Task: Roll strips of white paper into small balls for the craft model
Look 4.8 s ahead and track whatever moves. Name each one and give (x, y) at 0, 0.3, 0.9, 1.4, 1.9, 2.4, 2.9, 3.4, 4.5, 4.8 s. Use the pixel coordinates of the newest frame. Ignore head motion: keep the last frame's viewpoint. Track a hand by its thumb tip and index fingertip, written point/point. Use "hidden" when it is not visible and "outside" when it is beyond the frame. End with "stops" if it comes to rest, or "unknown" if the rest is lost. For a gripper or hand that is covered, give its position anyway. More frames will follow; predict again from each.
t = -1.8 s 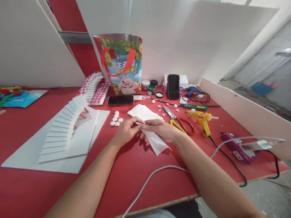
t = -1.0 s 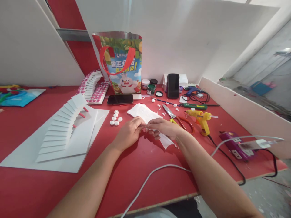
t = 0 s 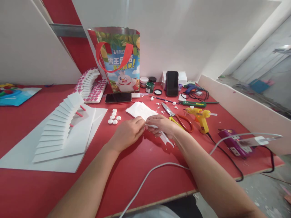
white tissue paper strip: (161, 134) (141, 124) (164, 139) (138, 124) (140, 123) (155, 136) (155, 135) (154, 136) (151, 133) (152, 133)
left hand: (143, 126)/(142, 131) (139, 120)/(140, 131) (143, 126)/(139, 132) (139, 120)/(140, 129) (140, 122)/(137, 127) (140, 122)/(140, 128) (140, 121)/(142, 123) (144, 121)/(148, 118) (140, 118)/(142, 119) (141, 118)/(142, 118)
right hand: (145, 123)/(147, 128) (144, 124)/(145, 129) (144, 125)/(147, 129) (144, 123)/(143, 128) (144, 124)/(142, 126) (144, 122)/(144, 127) (143, 120)/(143, 125) (145, 118)/(144, 123) (143, 116)/(142, 119) (143, 117)/(141, 118)

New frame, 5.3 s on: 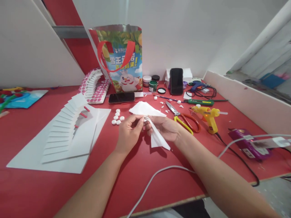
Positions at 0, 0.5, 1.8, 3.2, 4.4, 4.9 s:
right hand: (146, 119)/(145, 118) (144, 119)/(148, 119) (149, 122)/(147, 123) (147, 116)/(145, 122) (147, 118)/(149, 122) (146, 120)/(146, 124)

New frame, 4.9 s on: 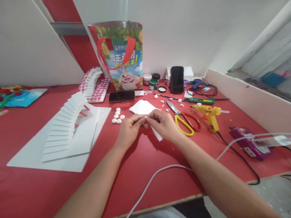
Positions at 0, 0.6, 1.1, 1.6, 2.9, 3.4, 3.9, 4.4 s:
white tissue paper strip: (155, 131) (155, 132) (157, 131) (157, 130) (154, 125) (151, 120) (152, 122) (158, 124)
right hand: (146, 118)/(146, 122) (145, 119)/(147, 122) (147, 118)/(149, 120) (146, 120)/(149, 121) (148, 119)/(151, 123) (147, 119)/(150, 121) (148, 119)/(148, 121) (152, 108)/(147, 120)

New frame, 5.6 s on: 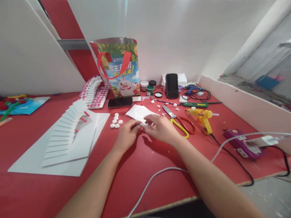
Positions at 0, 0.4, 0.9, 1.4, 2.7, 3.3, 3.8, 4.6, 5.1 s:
white tissue paper strip: (144, 125) (144, 124) (146, 124) (145, 126) (151, 128) (149, 133) (150, 130) (153, 132) (145, 123)
left hand: (142, 124)/(144, 125) (141, 125)/(144, 125) (139, 123)/(142, 124) (140, 122)/(142, 123) (141, 120)/(144, 120) (141, 121)/(145, 118) (143, 121)/(146, 118) (142, 121)/(147, 121) (142, 120)/(144, 119)
right hand: (146, 127)/(144, 121) (148, 125)/(144, 120) (148, 124)/(143, 119) (145, 122)/(145, 123) (139, 122)/(144, 124) (143, 120)/(145, 125) (143, 121)/(144, 123) (145, 119)/(143, 122) (142, 120)/(147, 123)

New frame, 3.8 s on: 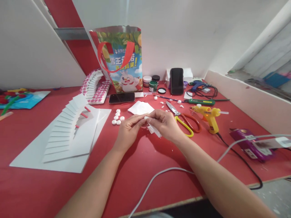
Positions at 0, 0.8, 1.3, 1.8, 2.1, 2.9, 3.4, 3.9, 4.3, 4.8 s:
white tissue paper strip: (153, 128) (156, 130) (147, 122) (147, 123) (147, 125) (148, 124) (153, 120) (150, 125) (147, 123) (154, 121)
right hand: (146, 119)/(147, 121) (148, 117)/(146, 120) (145, 118)/(150, 121) (146, 120)/(150, 124) (146, 119)/(148, 123) (147, 121)/(149, 125) (153, 113)/(146, 120) (144, 120)/(141, 115) (147, 119)/(148, 127) (153, 110)/(146, 118)

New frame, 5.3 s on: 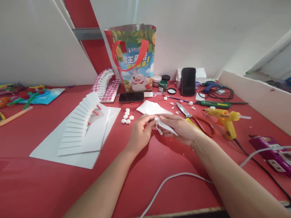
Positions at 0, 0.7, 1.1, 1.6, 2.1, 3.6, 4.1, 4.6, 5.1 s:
white tissue paper strip: (164, 125) (158, 125) (156, 118) (159, 125) (162, 123) (160, 128) (163, 123) (163, 126) (156, 122)
right hand: (158, 117)/(155, 120) (157, 120)/(158, 124) (157, 122)/(160, 129) (159, 122)/(162, 129) (161, 115)/(156, 122) (157, 118)/(160, 127) (159, 114)/(157, 123) stops

